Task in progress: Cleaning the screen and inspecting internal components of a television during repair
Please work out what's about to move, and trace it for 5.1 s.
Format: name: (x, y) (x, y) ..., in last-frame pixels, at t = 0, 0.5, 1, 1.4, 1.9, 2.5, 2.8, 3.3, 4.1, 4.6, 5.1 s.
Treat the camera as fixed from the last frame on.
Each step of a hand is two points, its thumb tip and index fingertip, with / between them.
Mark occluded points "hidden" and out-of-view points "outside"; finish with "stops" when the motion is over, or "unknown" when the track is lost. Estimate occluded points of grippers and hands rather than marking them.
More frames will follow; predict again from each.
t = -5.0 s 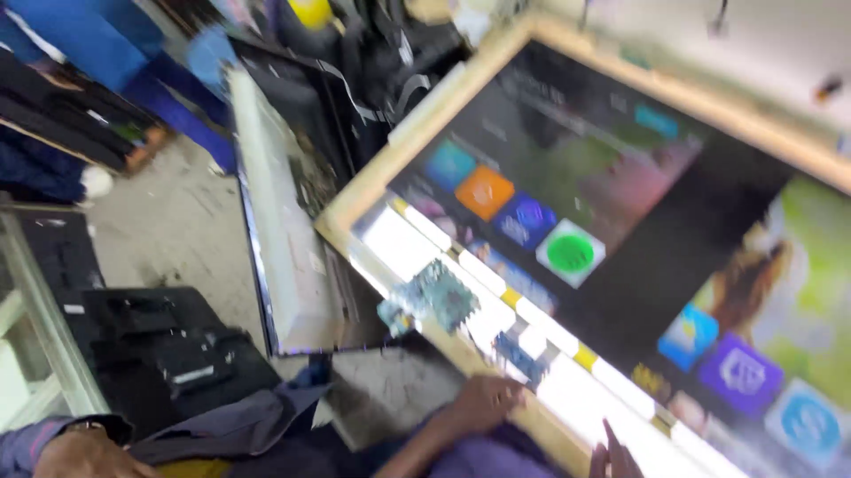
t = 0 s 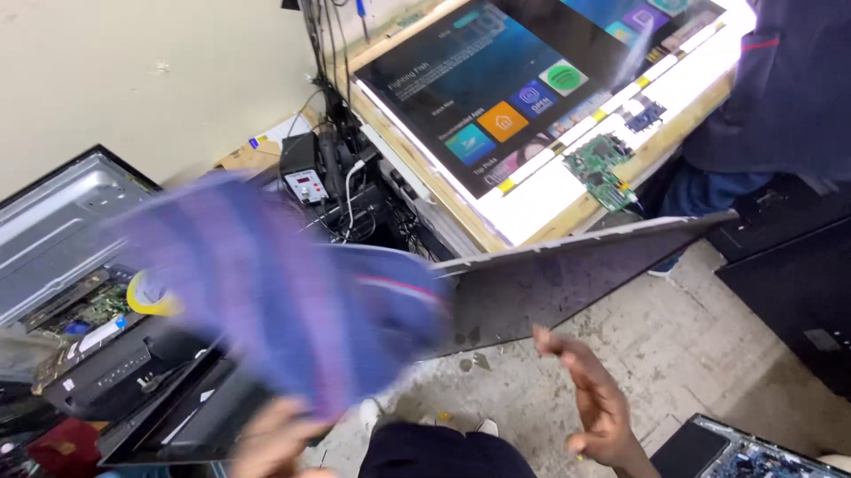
blue striped cleaning cloth: (293, 292) (501, 164) (640, 79) (494, 154) (450, 114) (457, 119) (468, 137) (458, 128) (504, 80) (459, 119) (484, 97)
left hand: (342, 475)/(336, 417) (510, 229)/(516, 229) (464, 207)/(434, 197) (465, 202)/(435, 186) (461, 197)/(433, 184) (468, 192)/(434, 183) stops

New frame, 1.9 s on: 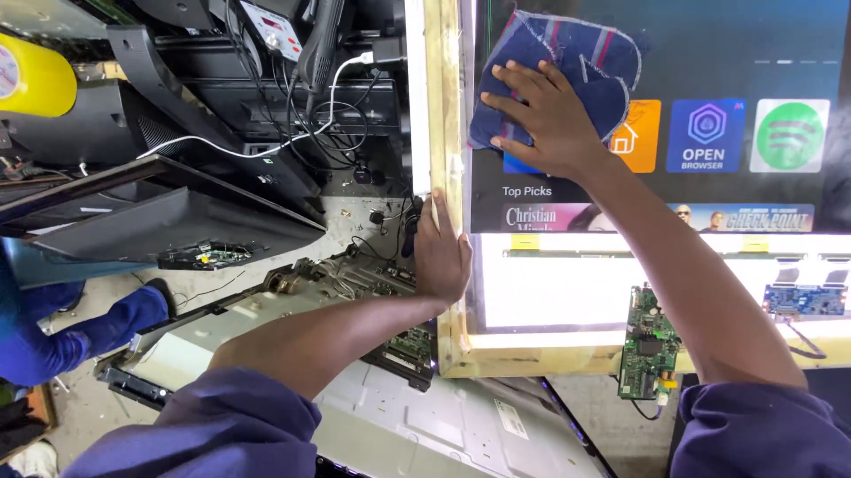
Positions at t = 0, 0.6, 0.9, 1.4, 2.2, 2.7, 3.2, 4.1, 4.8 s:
blue striped cleaning cloth: (558, 82) (560, 103) (549, 151) (548, 119) (704, 78) (566, 102) (640, 92) (596, 155) (598, 157)
right hand: (495, 141)/(483, 100) (497, 167)/(486, 128) (507, 222)/(484, 190) (486, 191)/(468, 147) (624, 103)/(648, 41) (488, 151)/(489, 101) (557, 118)/(572, 71) (516, 251)/(532, 156) (516, 250)/(531, 156)

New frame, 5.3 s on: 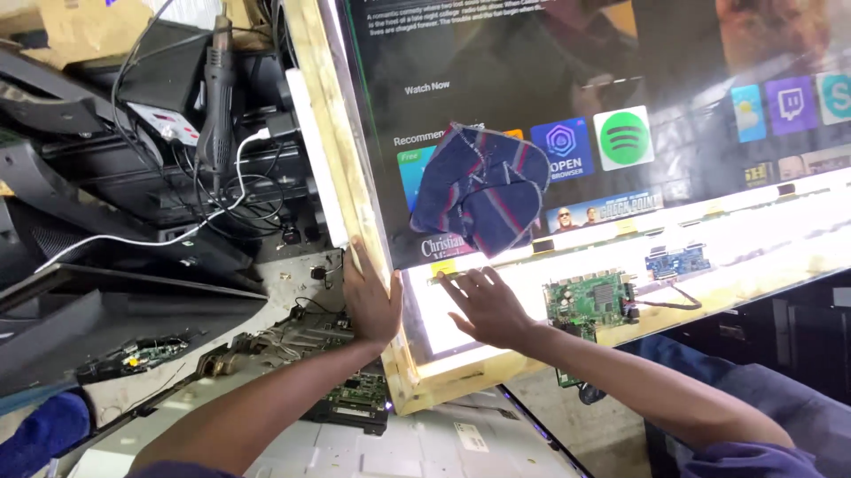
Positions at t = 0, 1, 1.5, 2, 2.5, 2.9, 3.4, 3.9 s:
blue striped cleaning cloth: (481, 189) (481, 189) (481, 189) (481, 189) (481, 189) (481, 189) (451, 197) (408, 109)
right hand: (452, 314)/(437, 277) (445, 305)/(437, 273) (446, 306)/(438, 274) (442, 305)/(439, 272) (445, 302)/(443, 273) (447, 302)/(442, 275) (430, 261)/(417, 206) (374, 170)/(368, 120)

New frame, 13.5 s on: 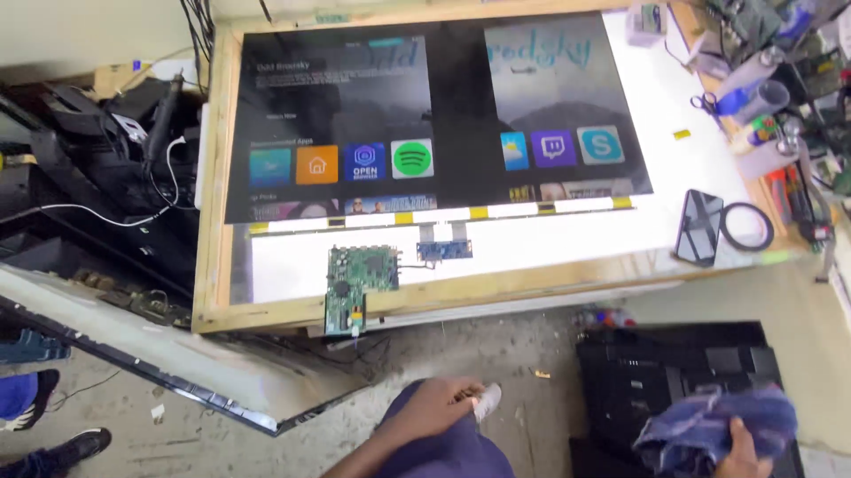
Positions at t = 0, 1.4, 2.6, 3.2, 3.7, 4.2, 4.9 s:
blue striped cleaning cloth: (718, 428) (482, 117) hidden (391, 38) (511, 48) (476, 24) (575, 122)
left hand: (472, 403)/(486, 394) (521, 251)/(518, 248) (422, 231)/(402, 230) (456, 202)/(420, 162) (454, 197)/(420, 162) (451, 202)/(420, 172) (453, 199)/(427, 169)
right hand: (729, 432)/(740, 419) (458, 153)/(450, 133) (294, 125)/(281, 112) (368, 62)/(365, 47) (480, 59)/(492, 34) (449, 48)/(448, 30) (553, 148)/(544, 120)

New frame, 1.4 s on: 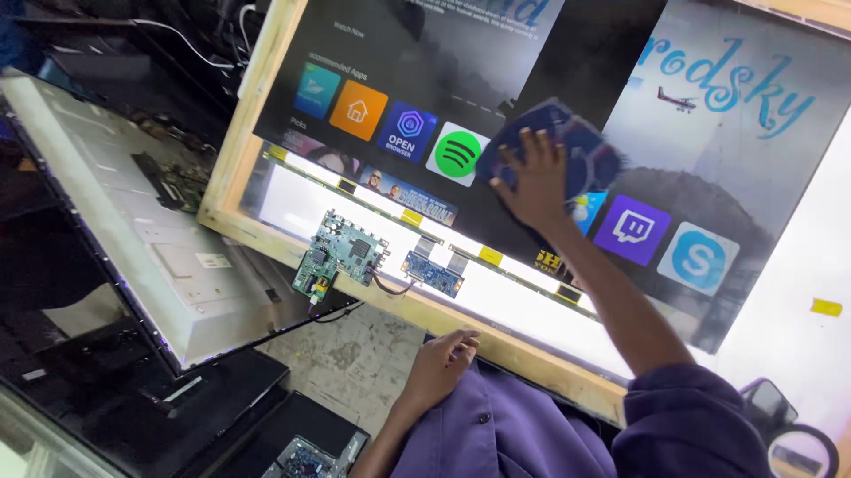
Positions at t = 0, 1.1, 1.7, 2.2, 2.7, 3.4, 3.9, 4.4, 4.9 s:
blue striped cleaning cloth: (552, 157) hidden outside (659, 73) (638, 9) (664, 227) (626, 243) (575, 204) (819, 50)
left hand: (469, 350)/(478, 337) (431, 232)/(413, 220) (470, 232)/(450, 173) (470, 226)/(452, 172) (467, 227)/(449, 180) stops
right hand: (496, 185)/(504, 155) (342, 60)/(335, 38) (464, 7)/outside (608, 68)/(649, 37) (578, 30)/(595, 0) (608, 243)/(627, 201) (586, 275)/(590, 228) (536, 235)/(537, 192) (753, 49)/(790, 18)

